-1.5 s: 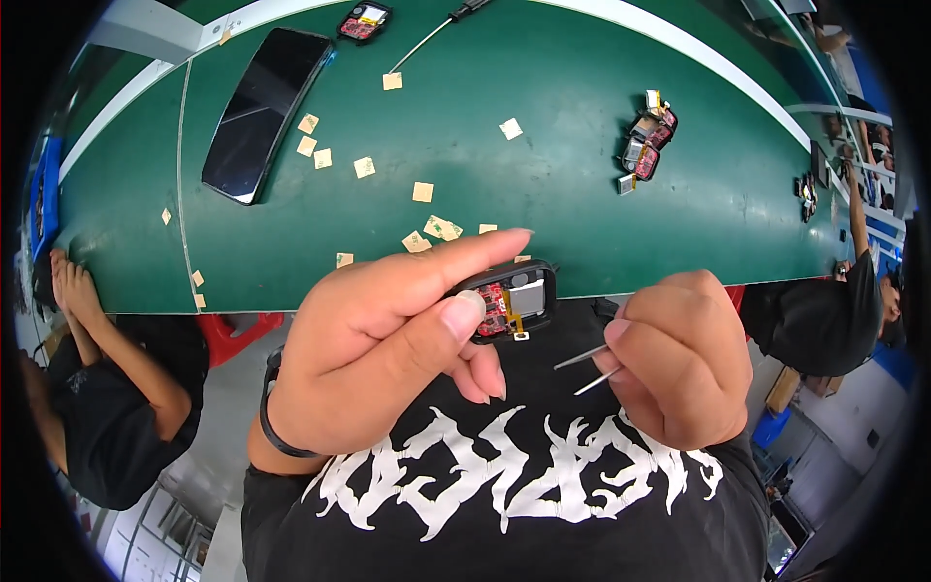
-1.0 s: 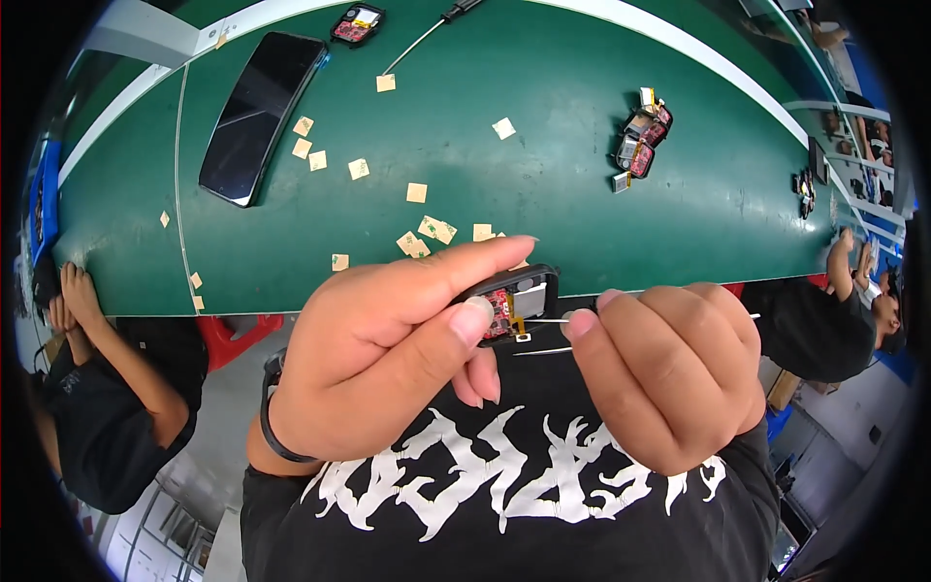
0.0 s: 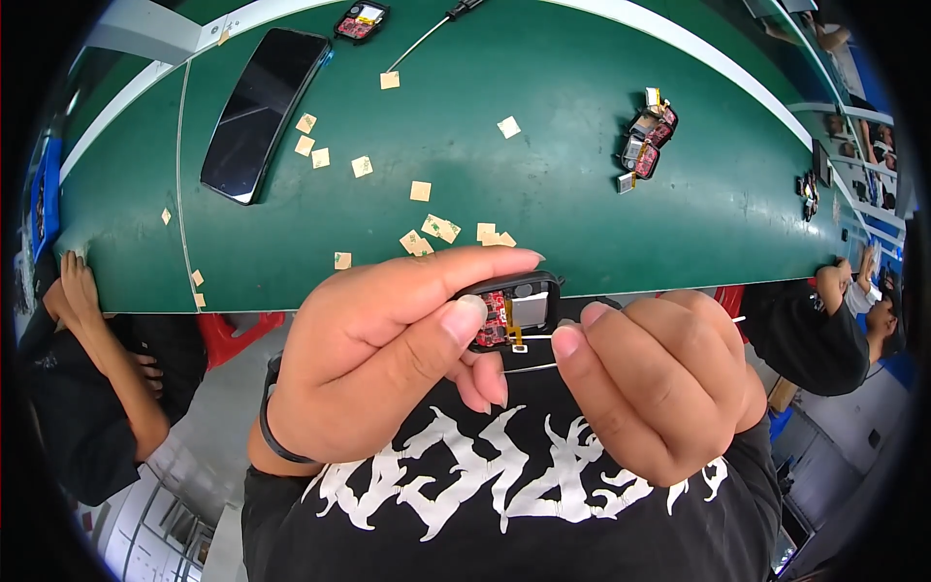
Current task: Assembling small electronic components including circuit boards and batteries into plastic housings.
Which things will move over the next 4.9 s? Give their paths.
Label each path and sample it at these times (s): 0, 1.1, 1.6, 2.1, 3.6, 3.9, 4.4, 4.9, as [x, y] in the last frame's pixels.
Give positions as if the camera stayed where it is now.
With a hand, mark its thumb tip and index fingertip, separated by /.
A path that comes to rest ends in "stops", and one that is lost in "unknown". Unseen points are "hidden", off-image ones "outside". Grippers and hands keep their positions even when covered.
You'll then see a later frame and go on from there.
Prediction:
black watch housing with red circuit board and battery: [512, 310] [506, 311] [506, 307] [513, 312] [143, 228] [138, 224] [120, 222] hidden
metal tweezers: [553, 349] [547, 348] [543, 338] [564, 361] hidden hidden [653, 174] [629, 179]
black watch housing with red circuit board and battery: [640, 157] [640, 157] [640, 157] [640, 157] [632, 160] [627, 168] [615, 181] [578, 189]
left hand: [468, 302]/[508, 262] [473, 314]/[514, 269] [475, 325]/[505, 258] [466, 330]/[504, 251] [142, 231]/[146, 239] [128, 228]/[126, 237] [543, 213]/[542, 187] [573, 215]/[569, 185]
right hand: [581, 346]/[578, 326] [585, 353]/[574, 326] [590, 342]/[581, 319] [593, 364]/[598, 333] [618, 163]/[665, 129] [627, 176]/[662, 138] [630, 175]/[636, 167] [606, 201]/[602, 177]

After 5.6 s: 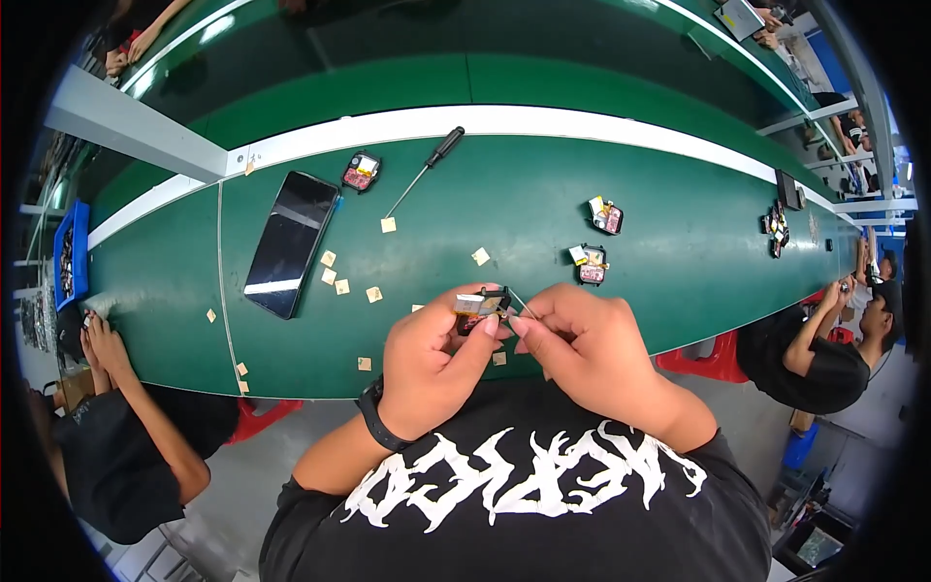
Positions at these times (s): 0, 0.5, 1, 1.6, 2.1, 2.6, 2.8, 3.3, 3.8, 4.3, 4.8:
metal tweezers: [524, 307] [528, 309] [540, 315] [568, 315] [563, 343] [565, 344] [568, 341] [554, 314] [551, 320] [558, 345] [627, 286]
black watch housing with red circuit board and battery: [484, 311] [486, 312] [483, 312] [491, 329] [496, 339] [497, 338] [496, 338] [499, 349] [486, 339] [482, 364] [322, 308]
tan square adhesive backing paper: hidden hidden [520, 296] [534, 321] [545, 340] [541, 317] [539, 307] [535, 284] [537, 292] [542, 321] hidden
left hand: [489, 321]/[493, 292] [488, 321]/[497, 296] [486, 320]/[500, 313] [491, 329]/[513, 319] [501, 342]/[516, 328] [500, 342]/[511, 325] [503, 345]/[517, 326] [501, 361]/[522, 350] [489, 353]/[495, 318] [466, 371]/[497, 329] [309, 324]/[305, 285]
right hand: [524, 326]/[531, 325] [518, 324]/[526, 335] [522, 334]/[531, 303] [530, 331]/[530, 311] [531, 352]/[531, 334] [525, 346]/[529, 339] [527, 343]/[530, 336] [510, 349]/[523, 331] [514, 346]/[531, 341] [516, 373]/[533, 352] [588, 298]/[610, 257]

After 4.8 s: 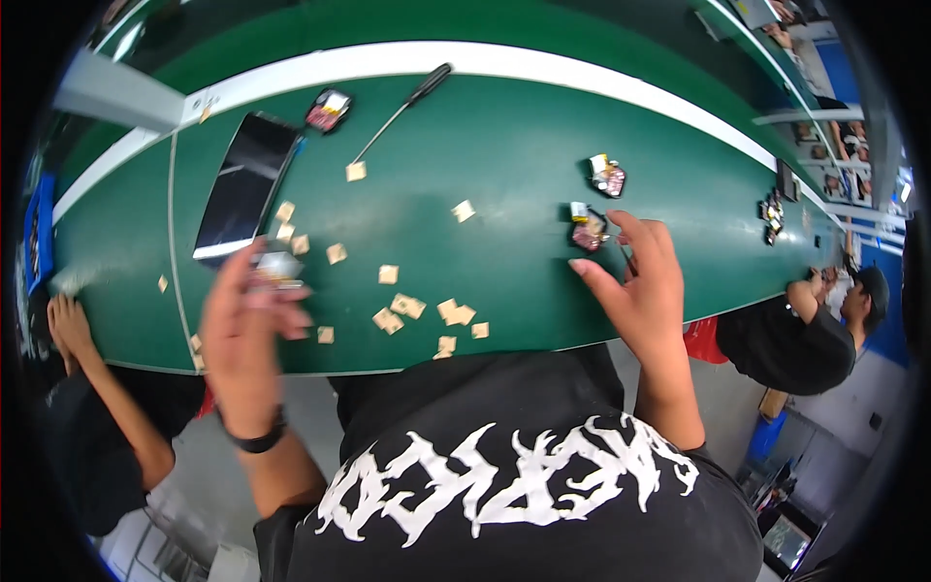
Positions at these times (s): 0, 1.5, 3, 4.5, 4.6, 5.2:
metal tweezers: [627, 259] hidden [508, 296] hidden hidden [539, 308]
black watch housing with red circuit board and battery: [589, 230] [460, 293] [476, 294] [466, 298] stops
left hand: [262, 292]/[258, 245] [472, 311]/[478, 264] [473, 307]/[484, 279] [467, 310]/[481, 271] [468, 309]/[481, 270] [468, 310]/[486, 286]
right hand: [582, 268]/[610, 224] [516, 287]/[545, 324] [496, 311]/[510, 316] [502, 308]/[499, 292] [501, 306]/[499, 292] [494, 318]/[502, 312]

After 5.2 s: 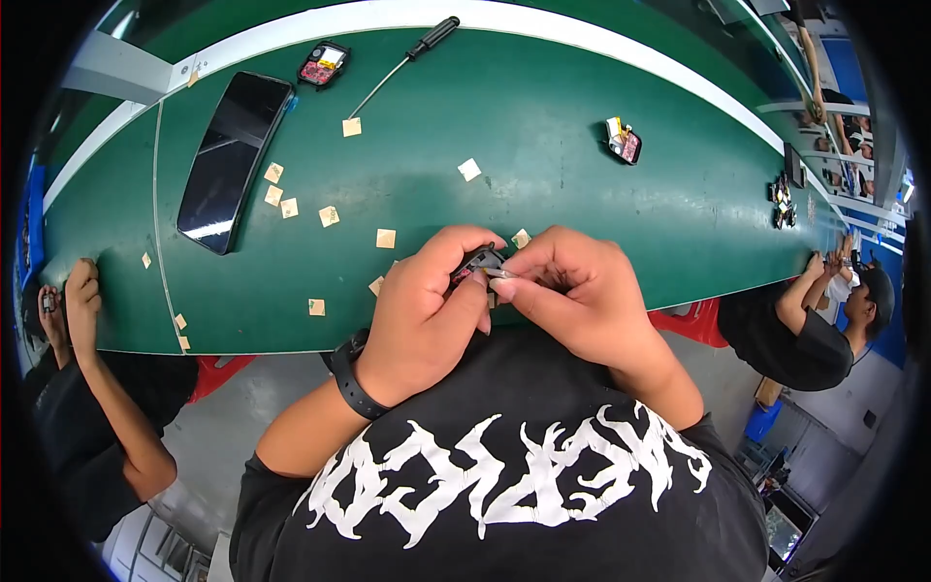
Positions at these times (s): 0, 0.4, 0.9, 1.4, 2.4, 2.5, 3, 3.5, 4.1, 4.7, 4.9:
metal tweezers: [553, 276] [551, 274] [546, 243] [545, 260] [544, 306] [571, 268] [644, 155] [597, 182] [509, 235] [501, 259] [500, 262]
black watch housing with red circuit board and battery: [477, 266] [482, 265] [487, 277] [481, 284] [482, 320] [454, 311] [117, 262] stops
black watch housing with red circuit board and battery: [624, 143] [624, 143] [624, 143] [624, 143] [624, 143] [624, 143] [628, 148] [462, 224] [438, 259] [450, 260] [453, 262]
tan square adhesive backing paper: hidden hidden [534, 211] [533, 233] [529, 293] [494, 296] hidden hidden [427, 154] [425, 161] [425, 161]
left hand: [476, 278]/[495, 251] [479, 282]/[501, 243] [479, 297]/[504, 261] [485, 306]/[484, 243] [454, 348]/[469, 309] [420, 324]/[422, 291] [113, 272]/[118, 269] [479, 299]/[450, 202] [437, 274]/[439, 221] [454, 276]/[452, 234] [457, 276]/[455, 243]
right hand: [504, 286]/[512, 281] [501, 275]/[499, 269] [492, 273]/[523, 263] [486, 290]/[515, 287] [493, 333]/[506, 322] [488, 327]/[500, 307] [613, 164]/[633, 127] [451, 269]/[469, 217] [511, 252]/[491, 213] [484, 277]/[497, 273] [483, 281]/[493, 278]

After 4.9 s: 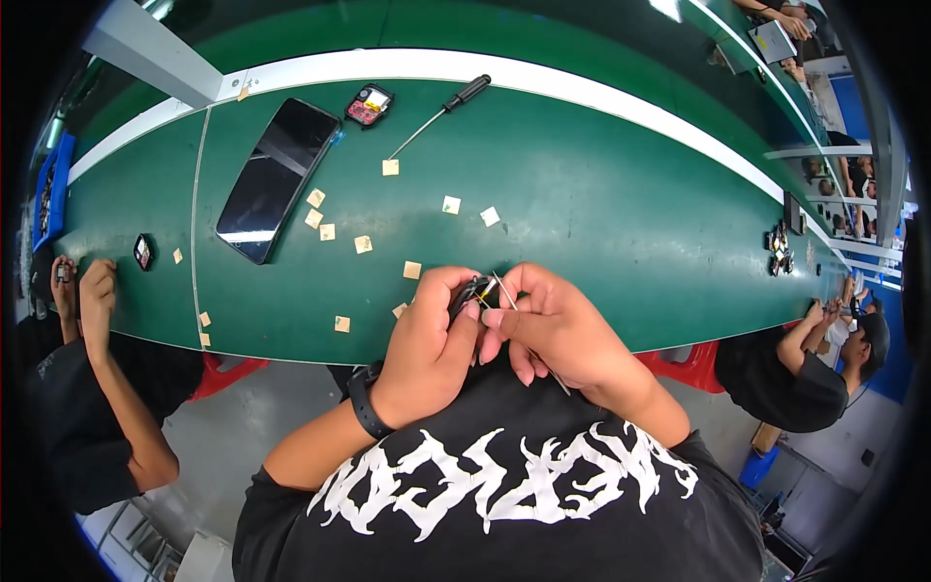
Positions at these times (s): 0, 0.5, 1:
right hand: [494, 314]/[503, 312] [490, 311]/[508, 310] [510, 307]/[525, 297]

